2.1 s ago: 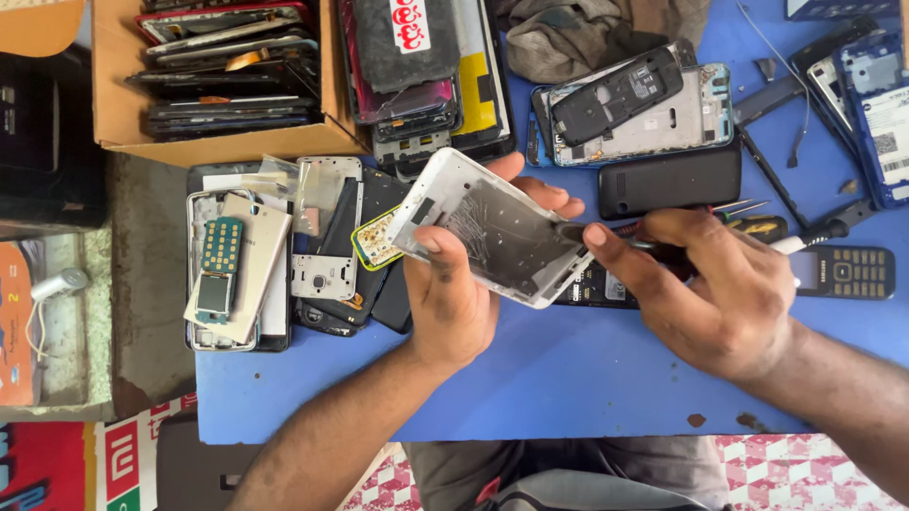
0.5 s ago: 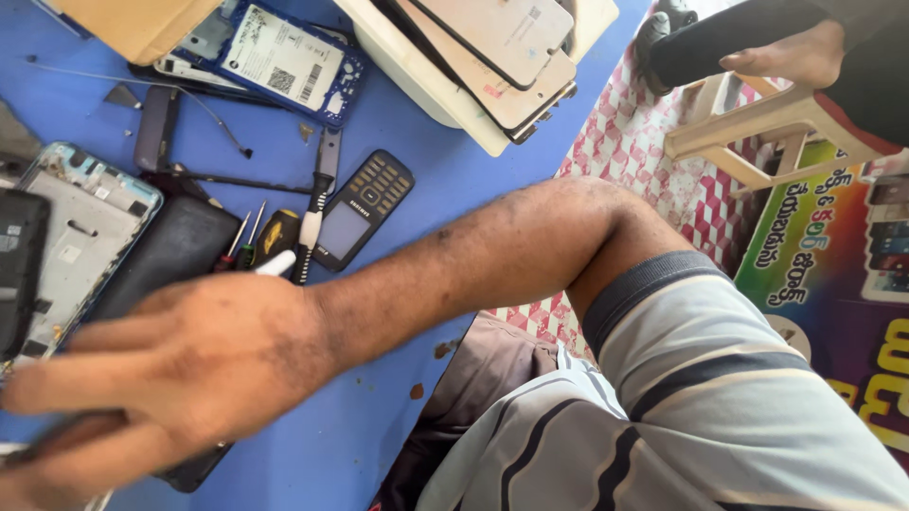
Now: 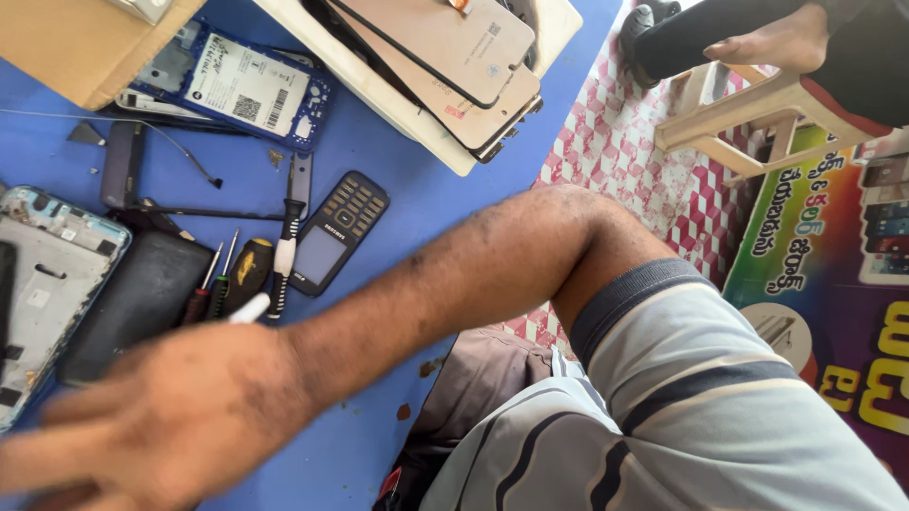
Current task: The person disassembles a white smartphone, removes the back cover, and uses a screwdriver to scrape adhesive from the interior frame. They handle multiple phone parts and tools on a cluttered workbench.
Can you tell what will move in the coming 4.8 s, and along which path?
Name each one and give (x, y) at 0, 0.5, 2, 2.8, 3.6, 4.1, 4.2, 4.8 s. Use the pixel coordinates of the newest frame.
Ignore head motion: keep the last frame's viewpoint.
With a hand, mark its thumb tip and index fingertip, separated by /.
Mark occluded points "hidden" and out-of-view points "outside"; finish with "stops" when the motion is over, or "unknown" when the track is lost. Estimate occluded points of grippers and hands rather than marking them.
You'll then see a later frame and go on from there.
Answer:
black and white toothbrush: (65, 471) (60, 495) outside hidden (14, 447) (0, 405) (75, 443) (14, 418)
right hand: (117, 487)/(40, 481) (113, 469)/outside (70, 379)/(32, 381) (30, 429)/(6, 466) outside outside (85, 451)/outside outside

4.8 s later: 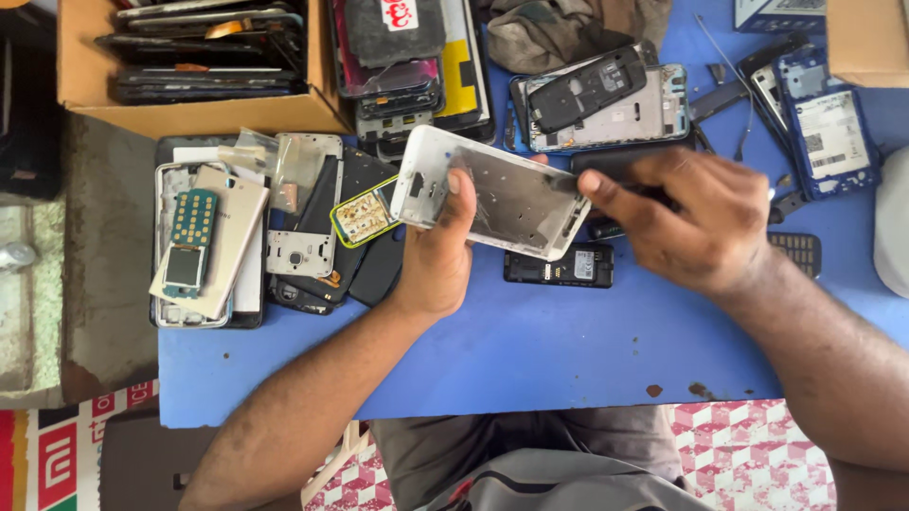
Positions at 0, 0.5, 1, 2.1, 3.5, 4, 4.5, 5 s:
white smartphone frame: (490, 193) (489, 194) (512, 227) (539, 249) (540, 206) (563, 161) stops
black and white toothbrush: (656, 193) (622, 231) (622, 228) (650, 236) (659, 241) (674, 216) (665, 224) (668, 222)
left hand: (458, 177)/(491, 159) (453, 175)/(477, 167) (510, 216)/(501, 243) (518, 309)/(508, 263) (475, 237)/(520, 218) (529, 197)/(510, 164) (527, 174)/(513, 169) (514, 170)/(499, 165)
right hand: (598, 190)/(589, 179) (588, 228)/(540, 230) (557, 238)/(558, 221) (595, 234)/(560, 206) (600, 218)/(615, 200) (612, 187)/(639, 169) (604, 193)/(626, 176) (608, 189)/(636, 174)

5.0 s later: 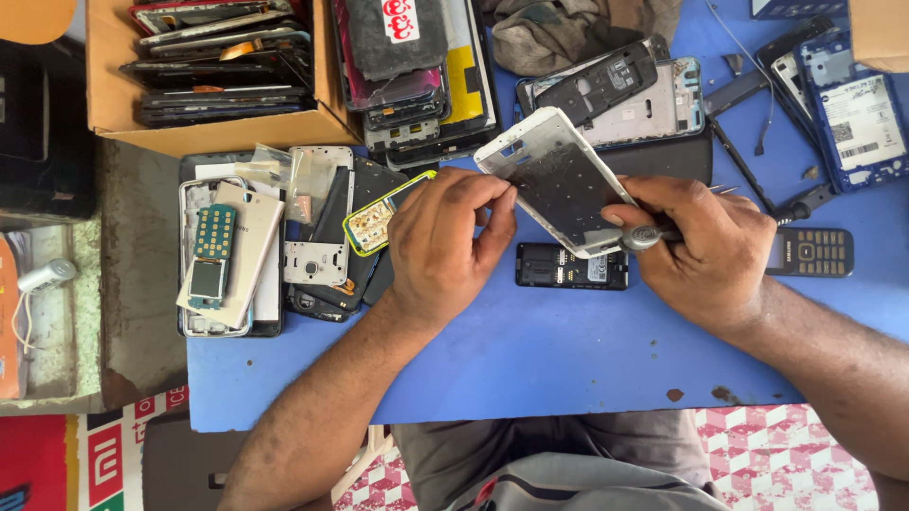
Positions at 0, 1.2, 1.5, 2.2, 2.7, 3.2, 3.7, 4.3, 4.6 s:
white smartphone frame: (558, 182) (553, 188) (554, 184) (551, 184) (550, 182) (547, 189) (546, 182) (555, 185) (609, 174)
black and white toothbrush: (673, 236) (668, 242) (666, 242) (665, 240) (665, 237) (656, 243) (658, 236) (632, 255) (678, 237)
left hand: (514, 189)/(497, 185) (513, 193)/(497, 188) (518, 197)/(503, 189) (512, 198)/(508, 194) (519, 197)/(506, 195) (511, 194)/(500, 195) (507, 195)/(494, 190) (517, 186)/(512, 182) (541, 213)/(531, 211)
right hand: (611, 203)/(639, 188) (600, 214)/(628, 193) (597, 215)/(628, 192) (599, 212)/(630, 191) (602, 210)/(633, 191) (588, 216)/(614, 192) (596, 208)/(624, 190) (607, 213)/(626, 191) (665, 190)/(672, 165)

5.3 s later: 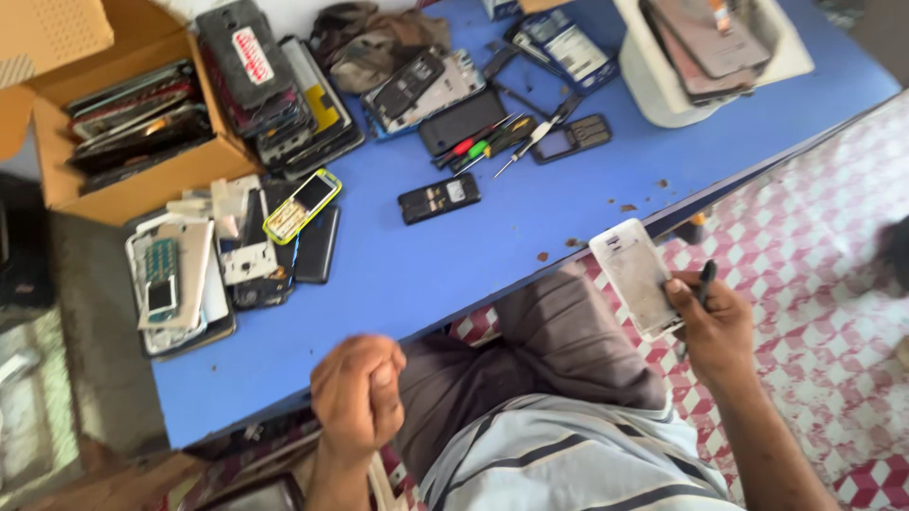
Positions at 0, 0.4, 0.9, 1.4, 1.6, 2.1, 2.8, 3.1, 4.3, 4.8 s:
white smartphone frame: (638, 278) (609, 263) (527, 314) (472, 300) (420, 314) (343, 280) (363, 268) (328, 282) (368, 280) (355, 273)
black and white toothbrush: (700, 294) (683, 275) (583, 293) (526, 276) (487, 284) (502, 263) (502, 213) (591, 197) (558, 251) (523, 224)
left hand: (382, 349)/(386, 353) (357, 427)/(348, 434) (369, 430)/(384, 412) (456, 437)/(436, 388) (414, 350)/(395, 300) (308, 285)/(354, 240) (321, 278)/(376, 237) (274, 311)/(326, 251) (334, 291)/(353, 249) (327, 278)/(345, 239)
right hand: (673, 278)/(664, 279) (648, 262)/(645, 254) (552, 293)/(545, 287) (496, 284)/(493, 276) (459, 297)/(456, 288) (494, 282)/(474, 233) (488, 213)/(478, 188) (574, 194)/(572, 174) (566, 271)/(549, 237) (517, 230)/(502, 210)

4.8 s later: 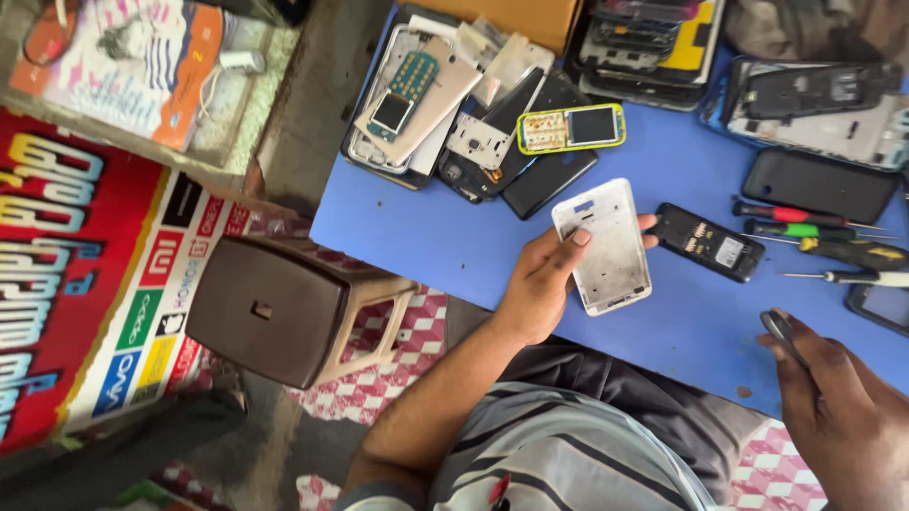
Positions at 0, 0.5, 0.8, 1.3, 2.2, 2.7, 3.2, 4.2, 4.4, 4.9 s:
white smartphone frame: (602, 246) (597, 230) (589, 238) (591, 234) (397, 83) (408, 86) (418, 72) (419, 64) (419, 62) (429, 67)
black and white toothbrush: (795, 355) (702, 262) (807, 213) (793, 201) (784, 204) (788, 211) (795, 224) (776, 229) stops
left hand: (581, 231)/(619, 202) (556, 213)/(613, 200) (554, 212)/(607, 207) (589, 228)/(589, 197) (398, 58)/(385, 22) (400, 56)/(385, 40) (458, 118)/(397, 35) (448, 104)/(410, 38) (450, 105)/(400, 33) (486, 112)/(444, 2)
right hand: (780, 352)/(787, 321) (700, 276)/(673, 248) (790, 210)/(801, 183) (782, 214)/(747, 179) (784, 217)/(755, 182) (782, 222)/(762, 190) (768, 235)/(744, 201) (749, 243)/(736, 210) (748, 243)/(735, 209) (741, 247)/(723, 220)

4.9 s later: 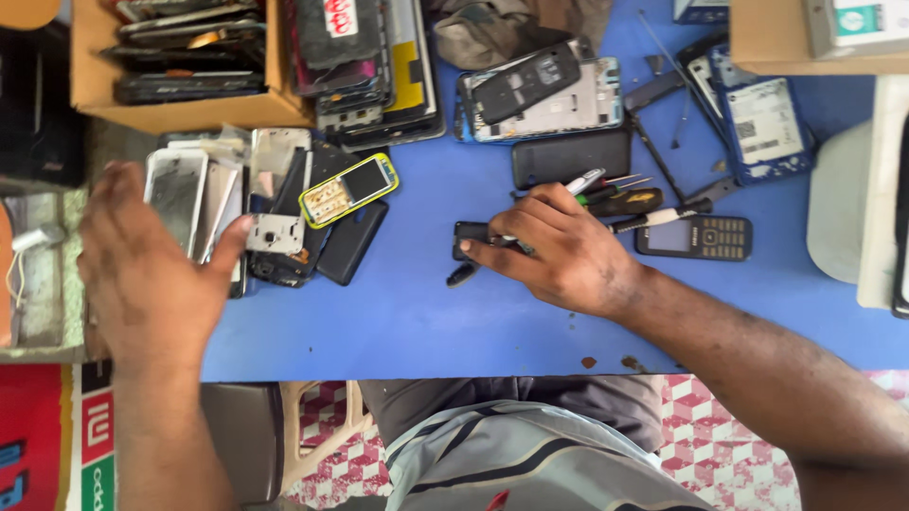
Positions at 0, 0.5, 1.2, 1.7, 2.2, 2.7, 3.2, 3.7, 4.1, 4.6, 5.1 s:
black and white toothbrush: (518, 231) (517, 255) (505, 271) (508, 271) (515, 262) (515, 265) (515, 264) (515, 261) (518, 256) (523, 259) (530, 254)
left hand: (242, 231)/(127, 172) (483, 181)/(459, 95) (448, 143)/(439, 102) (140, 14)/outside (166, 9)/outside (177, 25)/outside (172, 0)/outside outside outside outside outside
right hand: (509, 256)/(469, 248) (503, 274)/(464, 274) (494, 284)/(451, 276) (500, 285)/(457, 277) (503, 279)/(463, 269) (500, 282)/(458, 269) (502, 281)/(463, 271) (501, 279)/(458, 265) (495, 275)/(467, 260) (501, 279)/(473, 263) (511, 274)/(477, 262)

